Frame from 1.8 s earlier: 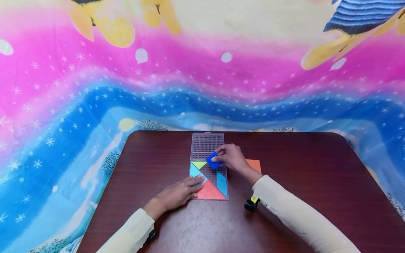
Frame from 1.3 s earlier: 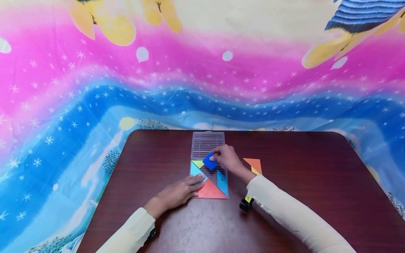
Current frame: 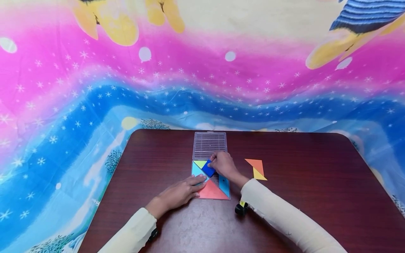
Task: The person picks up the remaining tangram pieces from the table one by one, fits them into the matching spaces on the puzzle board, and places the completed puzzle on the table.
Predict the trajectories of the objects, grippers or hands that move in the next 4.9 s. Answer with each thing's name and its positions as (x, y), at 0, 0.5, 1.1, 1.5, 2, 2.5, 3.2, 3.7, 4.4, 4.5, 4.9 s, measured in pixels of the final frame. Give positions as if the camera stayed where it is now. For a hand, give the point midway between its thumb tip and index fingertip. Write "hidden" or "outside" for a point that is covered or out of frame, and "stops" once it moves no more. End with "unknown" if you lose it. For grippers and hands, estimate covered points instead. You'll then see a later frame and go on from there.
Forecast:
right hand: (211, 164) (212, 164) (212, 164) (212, 165) (212, 164) (211, 164) (223, 163) (254, 174) (257, 179) stops

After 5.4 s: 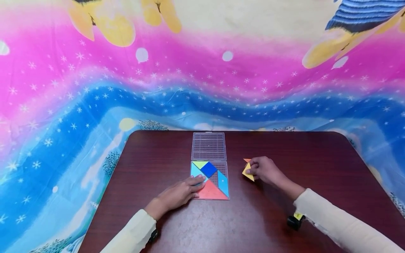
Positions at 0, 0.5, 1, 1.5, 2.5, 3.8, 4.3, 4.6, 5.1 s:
small yellow triangle tangram piece: (247, 172) (240, 169) (232, 168) (228, 167) (219, 166) (215, 174) (214, 177) stops
right hand: (249, 171) (241, 168) (233, 167) (229, 165) (222, 164) (216, 172) stops

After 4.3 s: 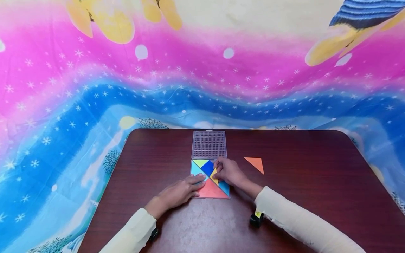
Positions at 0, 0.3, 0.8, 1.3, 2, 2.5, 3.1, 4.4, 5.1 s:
medium orange triangle tangram piece: (257, 163) (257, 163) (257, 163) (257, 163) (257, 163) (253, 160) (254, 161) (247, 153) (239, 152)
right hand: (216, 174) (215, 174) (217, 174) (216, 172) (218, 172) (253, 160) (257, 162) (248, 152) (240, 149)

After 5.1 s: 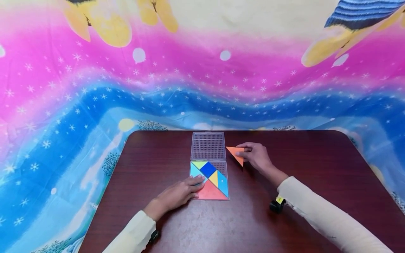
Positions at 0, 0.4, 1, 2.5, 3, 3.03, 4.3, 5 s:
medium orange triangle tangram piece: (237, 153) (233, 153) (227, 155) (221, 162) (219, 165) stops
right hand: (239, 150) (234, 150) (229, 152) (221, 159) (219, 163) stops

